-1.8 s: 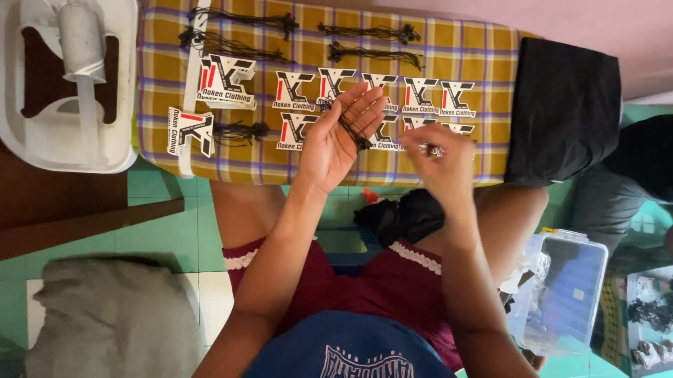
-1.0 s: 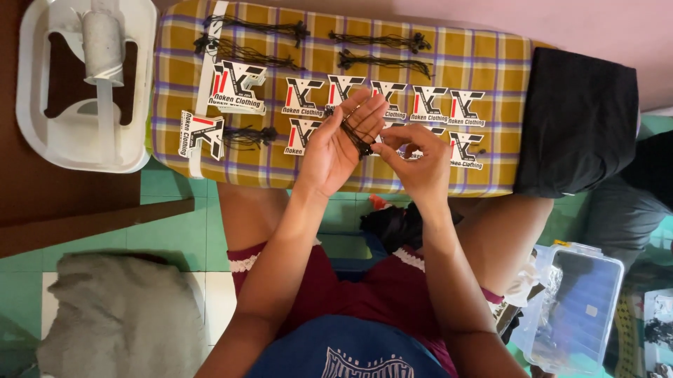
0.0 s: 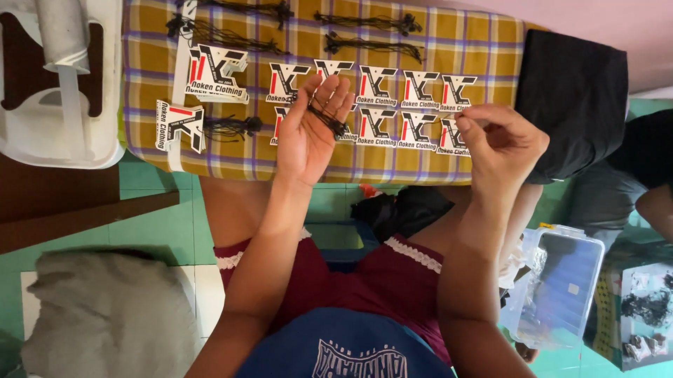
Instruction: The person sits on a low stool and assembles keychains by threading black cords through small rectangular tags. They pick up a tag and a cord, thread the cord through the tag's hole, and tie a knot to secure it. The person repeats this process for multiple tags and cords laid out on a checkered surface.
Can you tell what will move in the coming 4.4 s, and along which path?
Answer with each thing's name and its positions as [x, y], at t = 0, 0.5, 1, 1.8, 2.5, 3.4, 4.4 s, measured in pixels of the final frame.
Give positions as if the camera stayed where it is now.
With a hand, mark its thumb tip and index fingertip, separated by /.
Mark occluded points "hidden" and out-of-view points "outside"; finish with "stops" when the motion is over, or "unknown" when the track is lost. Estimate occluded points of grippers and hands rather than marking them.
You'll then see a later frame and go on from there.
bunch of black cords: [324, 119] [327, 117] [327, 117] [333, 119] [288, 107] [281, 105] [310, 116]
black cord: [452, 118] [424, 171] [423, 163] [413, 167] [400, 170] stops
black cord: hidden hidden hidden [351, 133] [398, 141] [372, 147] [346, 169]
left hand: [301, 90]/[318, 77] [304, 90]/[319, 78] [305, 90]/[320, 78] [312, 94]/[334, 76] [257, 84]/[269, 69] [252, 84]/[263, 67] [287, 91]/[307, 76]
right hand: [451, 114]/[464, 110] [453, 149]/[448, 151] [424, 119]/[416, 113] [359, 127]/[356, 128] [408, 135]/[412, 136] [405, 102]/[403, 102] [334, 130]/[335, 119]

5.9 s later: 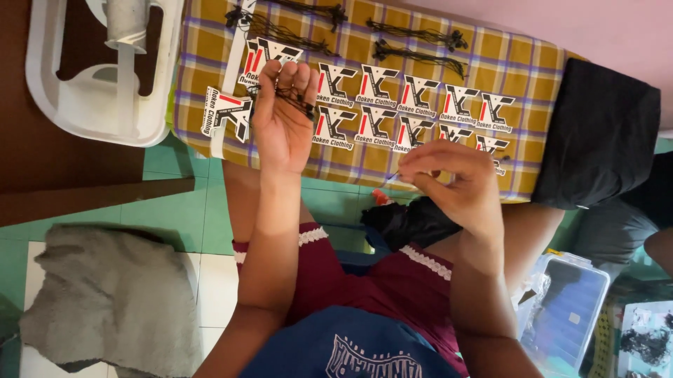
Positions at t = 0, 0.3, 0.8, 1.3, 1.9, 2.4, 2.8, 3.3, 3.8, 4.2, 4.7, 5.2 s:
bunch of black cords: [292, 101] [291, 100] [287, 99] [294, 100] [298, 100] [300, 100] [302, 100] [320, 108] [280, 103] [273, 105] [235, 98] [244, 100]
black cord: [393, 176] [375, 155] [360, 160] [354, 158] [369, 146] [363, 152] [362, 154] [356, 168] stops
black cord: hidden hidden hidden hidden hidden hidden hidden [338, 126] [371, 127] [363, 158] [343, 182] [327, 128]
left hand: [263, 80]/[276, 68] [265, 80]/[277, 66] [261, 79]/[274, 67] [269, 80]/[283, 67] [273, 80]/[288, 67] [276, 80]/[290, 68] [277, 80]/[291, 68] [298, 84]/[317, 73] [253, 82]/[260, 73] [231, 81]/[241, 70] [199, 86]/[207, 67] [207, 83]/[218, 69]
right hand: [406, 171]/[401, 173] [392, 128]/[390, 128] [376, 132]/[373, 128] [360, 134]/[360, 126] [386, 117]/[383, 112] [373, 139]/[376, 125] [368, 135]/[374, 117] [336, 131]/[344, 122] [381, 132]/[392, 126] [374, 164]/[377, 158] [352, 186]/[349, 178] [338, 108]/[339, 104]

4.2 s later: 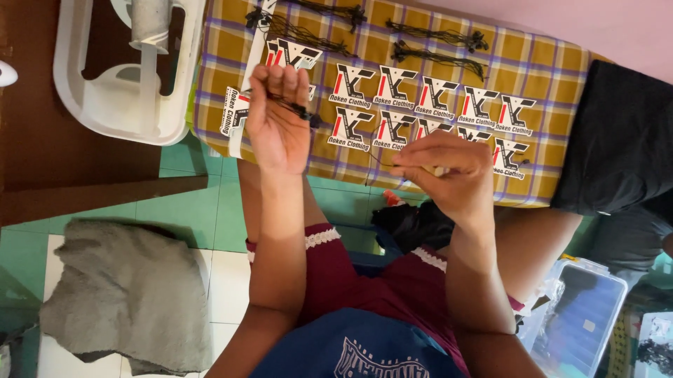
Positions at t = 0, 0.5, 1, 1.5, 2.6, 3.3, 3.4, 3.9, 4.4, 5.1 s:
bunch of black cords: [292, 107] [255, 100] [264, 102] [288, 99] [369, 113] [388, 111] [390, 111] [378, 113] [404, 114] [374, 105]
black cord: [383, 162] [362, 186] [345, 130] [340, 154] hidden hidden hidden hidden hidden hidden
black cord: hidden hidden hidden hidden [481, 121] [555, 94] [541, 97] [535, 90] [541, 81] [541, 81]
black cord: hidden hidden hidden hidden hidden hidden hidden hidden [429, 125] [487, 115]
left hand: [253, 83]/[263, 72] [220, 87]/[229, 69] [229, 85]/[240, 71] [255, 81]/[270, 66] [348, 87]/[354, 88] [372, 87]/[375, 85] [373, 88]/[377, 85] [356, 87]/[363, 86] [384, 89]/[399, 81] [348, 79]/[361, 72]
right hand: [394, 167]/[397, 161] [371, 189]/[368, 181] [357, 110]/[358, 106] [357, 128]/[360, 121] [493, 121]/[496, 123] [580, 97]/[581, 95] [564, 105]/[564, 103] [557, 117]/[552, 112] [424, 134]/[425, 125] [476, 123]/[485, 115]

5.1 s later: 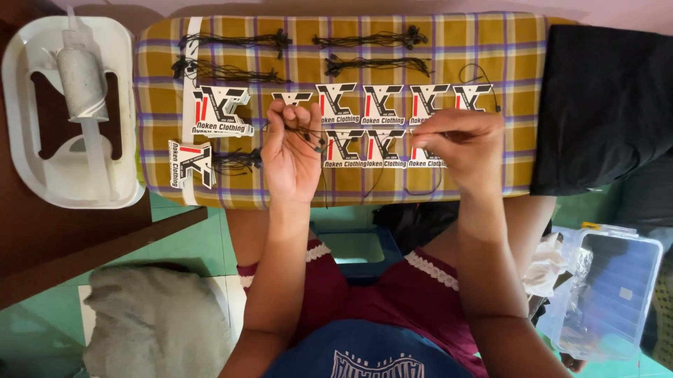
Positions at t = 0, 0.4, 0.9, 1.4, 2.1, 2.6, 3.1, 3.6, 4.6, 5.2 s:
bunch of black cords: [303, 134] [305, 134] [308, 133] [306, 135] [319, 140] [292, 134] [284, 135] [279, 135] [292, 135] [248, 136]
black cord: [405, 132] [444, 107] [468, 77] [422, 99] [406, 104] stops
black cord: hidden hidden hidden hidden [335, 155] [394, 135] [401, 103] [392, 90] [380, 85] [380, 85]
black cord: hidden hidden hidden hidden hidden hidden hidden hidden [307, 152] [341, 162]
left hand: [270, 115]/[279, 106] [272, 115]/[281, 104] [277, 115]/[283, 110] [273, 116]/[283, 107] [289, 119]/[302, 109] [251, 117]/[261, 108] [244, 119]/[255, 110] [242, 121]/[251, 113] [256, 120]/[276, 110] [210, 125]/[221, 113]
right hand: [400, 141]/[408, 130] [443, 98]/[458, 94] [478, 72]/[482, 62] [437, 105]/[433, 100] [333, 153]/[336, 145] [393, 127]/[393, 132] [397, 93]/[404, 85] [399, 83]/[399, 82] [311, 150]/[313, 148] [343, 168]/[355, 165]

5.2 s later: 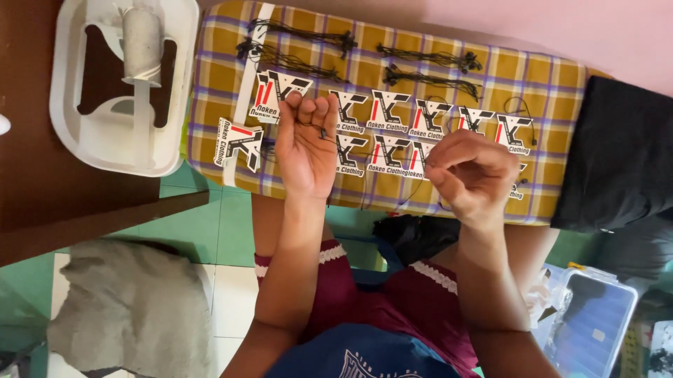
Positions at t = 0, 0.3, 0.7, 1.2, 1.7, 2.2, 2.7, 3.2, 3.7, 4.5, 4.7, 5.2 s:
bunch of black cords: [316, 127] [301, 123] [288, 123] [287, 125] [289, 126] [289, 126] [298, 125] hidden hidden hidden hidden hidden
black cord: [419, 166] [409, 126] [414, 97] [407, 86] [394, 105] [368, 101] hidden hidden hidden hidden hidden hidden
black cord: hidden hidden hidden hidden hidden hidden hidden [313, 130] [329, 112] hidden hidden hidden
left hand: [282, 109]/[296, 100] [266, 108]/[282, 97] [250, 110]/[265, 98] [249, 111]/[267, 101] [251, 111]/[272, 102] [252, 111]/[273, 101] [278, 111]/[315, 102] [322, 123]/[359, 105] [311, 127]/[343, 113] [359, 151]/[358, 129] [434, 176]/[438, 168] [532, 195]/[523, 162]
right hand: [422, 171]/[429, 171] [410, 121]/[415, 122] [415, 90]/[427, 89] [417, 74]/[415, 73] [396, 108]/[400, 108] [367, 101]/[367, 99] [393, 116]/[392, 105] [326, 137]/[331, 132] [337, 113]/[335, 112] [460, 136]/[459, 129] [532, 155]/[531, 150] [529, 174]/[535, 170]

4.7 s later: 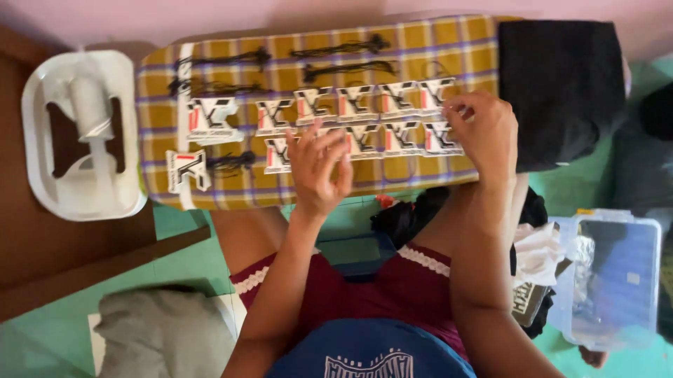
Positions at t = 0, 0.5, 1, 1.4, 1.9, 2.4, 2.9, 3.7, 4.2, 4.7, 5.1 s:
Noken Clothing logo tag: [443, 139] [451, 138] [446, 140] [418, 147] [374, 178] [358, 183] [363, 176] [374, 189] [372, 183] [373, 187] [370, 191]
black cord: [459, 133] [478, 129] [484, 134] [478, 157] [387, 182] [352, 183] [352, 176] [369, 182] [366, 176] [367, 181] [364, 190]
left hand: [348, 153]/[349, 145] [464, 150]/[446, 121] [460, 152]/[451, 123] [434, 158]/[419, 145] [384, 187]/[374, 165] [363, 184]/[362, 171] [354, 180]/[359, 162] [364, 187]/[363, 170] [362, 185]/[356, 164] [362, 188]/[368, 175] [355, 186]/[363, 173]
right hand: [450, 112]/[447, 108] [461, 131]/[465, 126] [464, 133]/[468, 132] [461, 151]/[461, 148] [383, 181]/[385, 172] [364, 182]/[363, 166] [359, 170]/[364, 174] [376, 170]/[377, 173] [376, 167]/[374, 170] [370, 179]/[386, 177] [361, 193]/[364, 194]

